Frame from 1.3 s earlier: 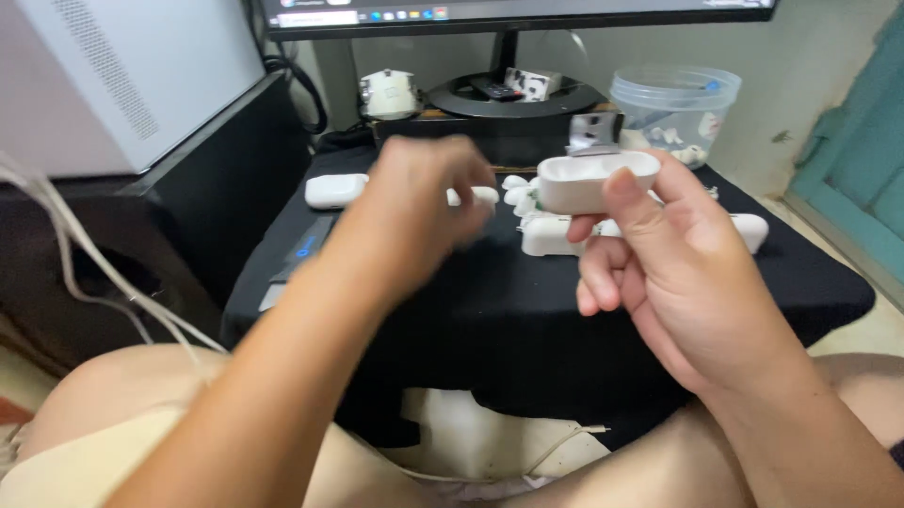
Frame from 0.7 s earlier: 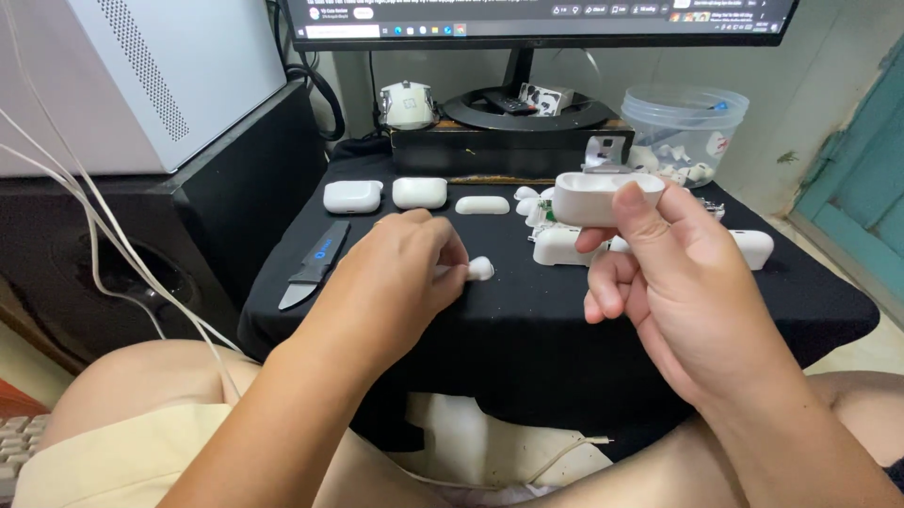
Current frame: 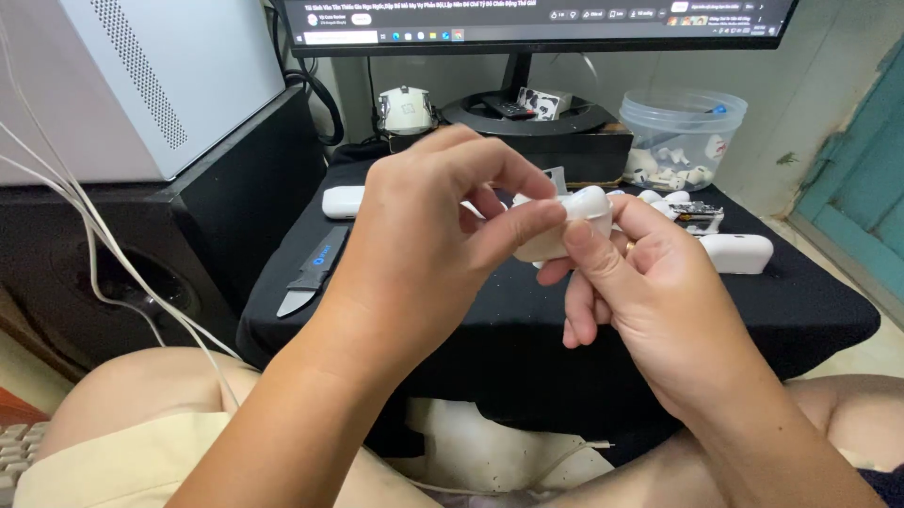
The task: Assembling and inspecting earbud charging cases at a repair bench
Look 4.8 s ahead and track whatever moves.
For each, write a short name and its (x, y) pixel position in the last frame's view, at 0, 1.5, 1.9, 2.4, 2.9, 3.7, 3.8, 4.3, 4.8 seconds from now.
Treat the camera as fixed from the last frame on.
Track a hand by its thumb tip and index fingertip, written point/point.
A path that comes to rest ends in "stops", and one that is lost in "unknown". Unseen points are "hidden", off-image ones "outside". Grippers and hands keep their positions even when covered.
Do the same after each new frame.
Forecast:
white charging case body with hinge: (562, 233) (611, 199) (614, 217) (580, 222) (567, 231) (576, 219) (576, 218) (565, 233) (563, 228)
white double-domed lid liner: (576, 203) (532, 163) (598, 192) (585, 186) (566, 193) (567, 194) (569, 193) hidden hidden
white oval case lid: hidden hidden hidden hidden hidden (487, 222) (490, 211) (562, 186) (556, 190)
left hand: (557, 212)/(549, 209) (558, 178)/(501, 204) (652, 204)/(581, 215) (552, 179)/(531, 156) (572, 211)/(564, 182) (485, 225)/(482, 215) (484, 220)/(486, 212) (542, 201)/(557, 182) (585, 292)/(564, 199)
right hand: (569, 219)/(555, 234) (590, 211)/(632, 217) (584, 225)/(634, 229) (586, 213)/(569, 221) (583, 215)/(557, 233) (578, 225)/(589, 201) (578, 223)/(586, 206) (568, 223)/(565, 220) (593, 204)/(554, 181)

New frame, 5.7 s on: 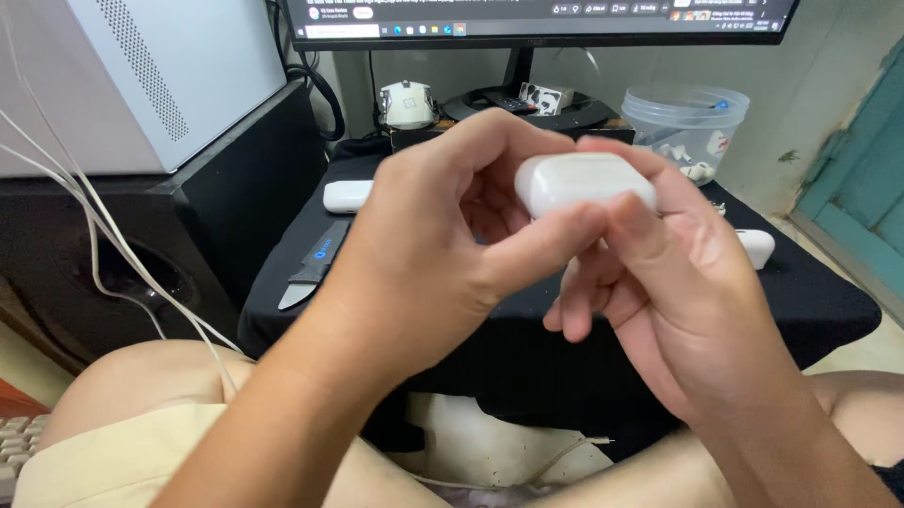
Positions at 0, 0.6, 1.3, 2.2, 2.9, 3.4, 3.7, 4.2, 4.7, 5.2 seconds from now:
white charging case body with hinge: (586, 200) (561, 225) (557, 238) (553, 251) (544, 272) (465, 235) (413, 230) (416, 229) (497, 226) (504, 271)
white oval case lid: (582, 169) (546, 175) (533, 182) (555, 199) (542, 223) (469, 198) (419, 207) (417, 213) (461, 221) (508, 228)
left hand: (606, 214)/(586, 177) (512, 163)/(513, 198) (538, 186)/(541, 212) (513, 198)/(522, 206) (520, 198)/(517, 223) (451, 196)/(456, 198) (410, 202)/(410, 203) (414, 199)/(404, 201) (523, 268)/(514, 208) (491, 190)/(492, 229)
right hand: (620, 201)/(581, 155) (579, 226)/(549, 203) (571, 231)/(549, 204) (555, 246)/(539, 199) (543, 275)/(539, 198) (549, 254)/(548, 205) (557, 246)/(537, 222) (553, 249)/(532, 236) (530, 253)/(514, 218) (507, 288)/(501, 269)

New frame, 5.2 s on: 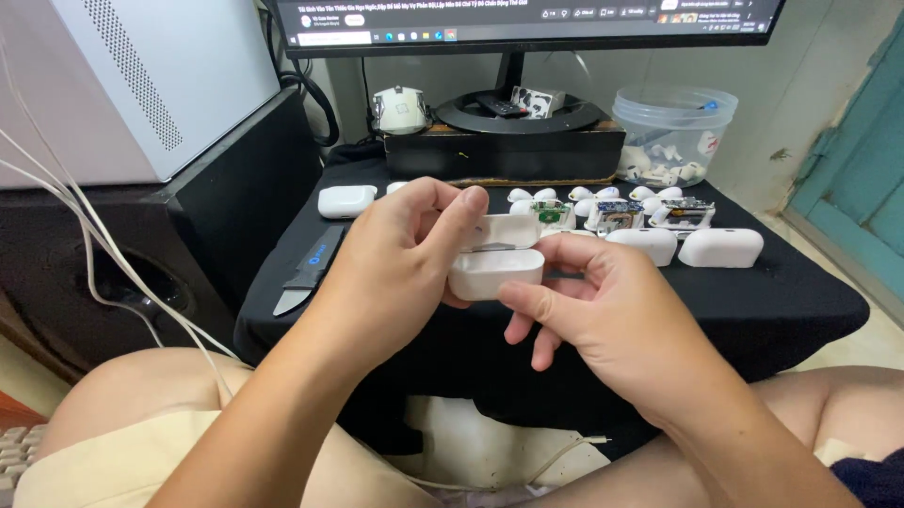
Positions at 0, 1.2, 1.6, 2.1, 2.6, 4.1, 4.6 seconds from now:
white charging case body with hinge: (496, 274) (406, 224) stops
white oval case lid: (499, 231) (399, 198) (410, 196) (414, 210) (411, 215) stops
hollow white charging case shell: (555, 244) (555, 244) (555, 244) (555, 244) (555, 244) (563, 245) (580, 221)
left hand: (481, 195)/(483, 232) (391, 245)/(382, 193) (392, 235)/(410, 214) (390, 246)/(399, 224) (396, 252)/(402, 221) (539, 263)/(538, 239) (585, 260)/(585, 208)
right hand: (499, 290)/(493, 271) (528, 270)/(508, 259) (530, 273)/(507, 258) (530, 273)/(507, 270) (527, 274)/(504, 269) (636, 226)/(622, 221) (597, 210)/(591, 197)

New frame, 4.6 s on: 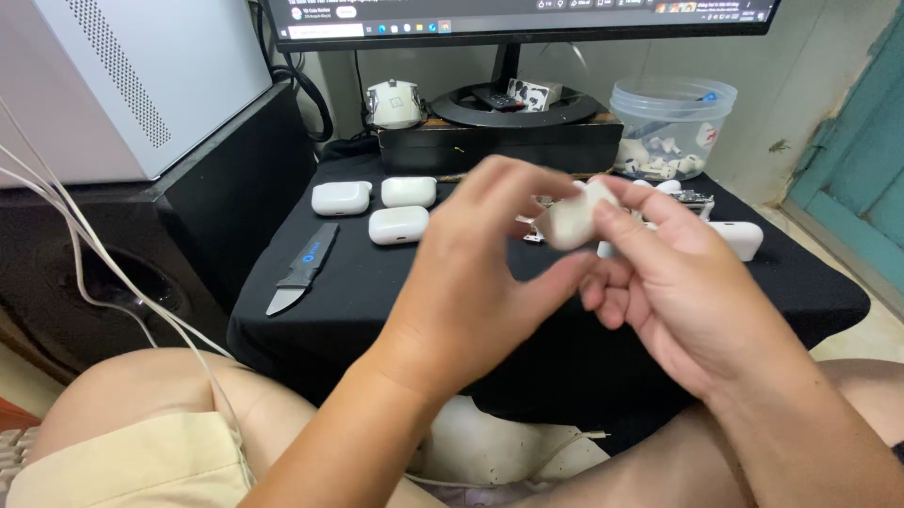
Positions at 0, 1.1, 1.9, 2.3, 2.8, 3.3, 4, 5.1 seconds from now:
hollow white charging case shell: (575, 217) (568, 214) (629, 176) (658, 164) (646, 176) (684, 170) (671, 176) (585, 212)
white insert with green circuit board: hidden hidden (548, 210) (544, 183) (497, 235) (505, 273) (505, 273) (498, 262)
left hand: (582, 256)/(583, 202) (547, 205)/(547, 219) (538, 207)/(542, 196) (521, 182)/(533, 179) (474, 217)/(489, 230) (566, 239)/(557, 216) (576, 220)/(579, 230) (532, 277)/(491, 235)
right hand: (595, 205)/(589, 190) (654, 162)/(558, 188) (641, 197)/(648, 151) (661, 181)/(685, 144) (641, 190)/(666, 147) (676, 184)/(714, 144) (664, 187)/(685, 150) (584, 224)/(596, 180)

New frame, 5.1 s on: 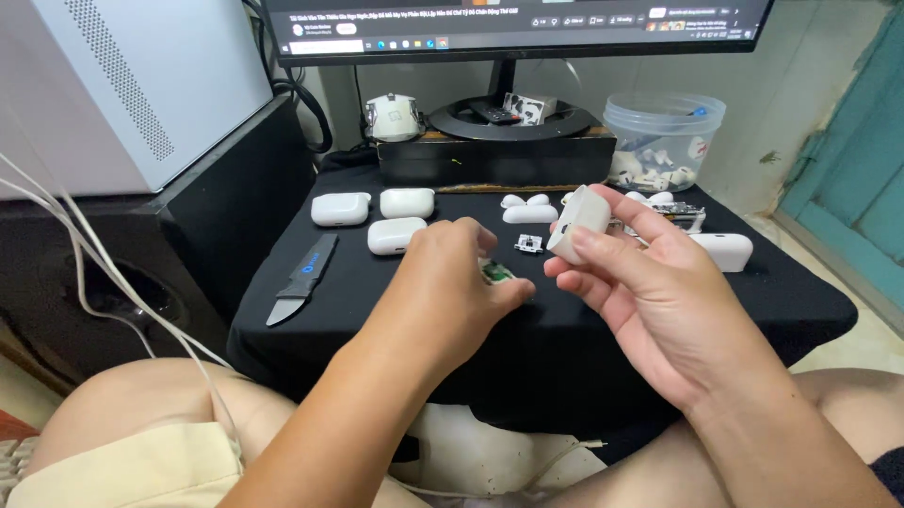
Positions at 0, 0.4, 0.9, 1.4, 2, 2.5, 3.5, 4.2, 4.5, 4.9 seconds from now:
hollow white charging case shell: (579, 224) (574, 218) (547, 239) (532, 248) (548, 231) (592, 237) (586, 267) (594, 275) (603, 269) (618, 223)
white insert with green circuit board: (496, 272) (511, 274) (474, 235) (499, 223) (528, 228) (551, 232) (597, 240) (606, 244) (595, 248) (588, 231)
left hand: (529, 287)/(488, 246) (527, 310)/(514, 238) (526, 243)/(493, 212) (544, 234)/(522, 201) (546, 238)/(536, 233) (565, 226)/(556, 259) (588, 258)/(586, 255) (594, 258)/(600, 256) (578, 216)/(573, 233) (535, 255)/(535, 240)
right hand: (578, 235)/(590, 193) (581, 242)/(581, 184) (551, 271)/(544, 196) (534, 276)/(523, 202) (543, 262)/(541, 200) (638, 190)/(601, 204) (620, 228)/(534, 245) (631, 230)/(552, 239) (643, 227)/(566, 235) (646, 193)/(554, 211)

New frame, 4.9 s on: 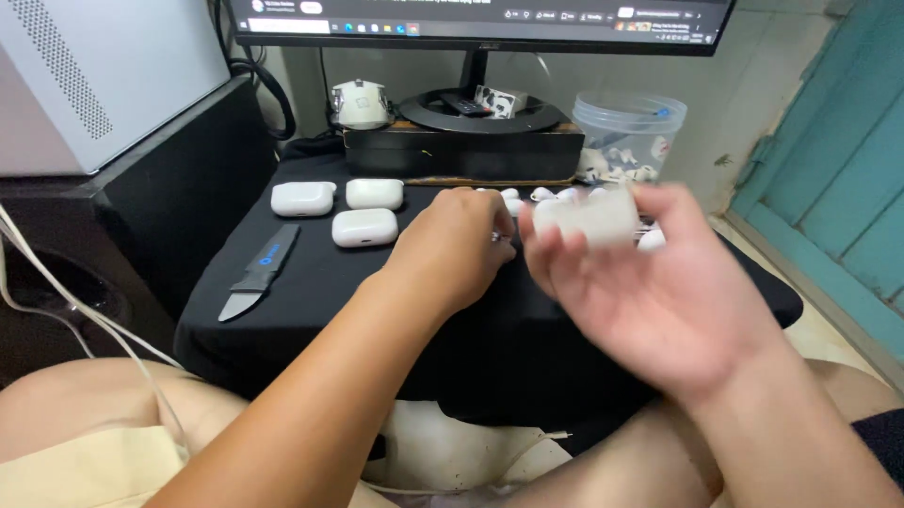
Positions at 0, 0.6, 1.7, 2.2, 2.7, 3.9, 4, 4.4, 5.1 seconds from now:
hollow white charging case shell: (586, 220) (551, 226) (543, 239) (531, 249) (518, 257) (539, 260) (540, 260) (540, 261) (533, 249)
white insert with green circuit board: (558, 228) (548, 202) hidden hidden hidden (530, 222) (531, 222) (531, 222) (527, 215)
small silver metal hinge: (497, 236) (489, 170) (520, 198) (496, 211) (483, 200) (511, 215) (512, 216) (513, 217) (496, 188)
left hand: (504, 252)/(505, 237) (480, 161)/(479, 150) (524, 213)/(524, 198) (505, 228)/(498, 204) (495, 205)/(481, 186) (508, 193)/(498, 198) (511, 196)/(502, 199) (517, 192)/(507, 195) (507, 202)/(504, 190)
right hand: (614, 191)/(523, 207) (583, 193)/(506, 198) (553, 203)/(504, 201) (541, 207)/(491, 229) (524, 213)/(491, 235) (543, 204)/(536, 222) (543, 202)/(538, 219) (542, 203)/(530, 210) (525, 281)/(534, 156)

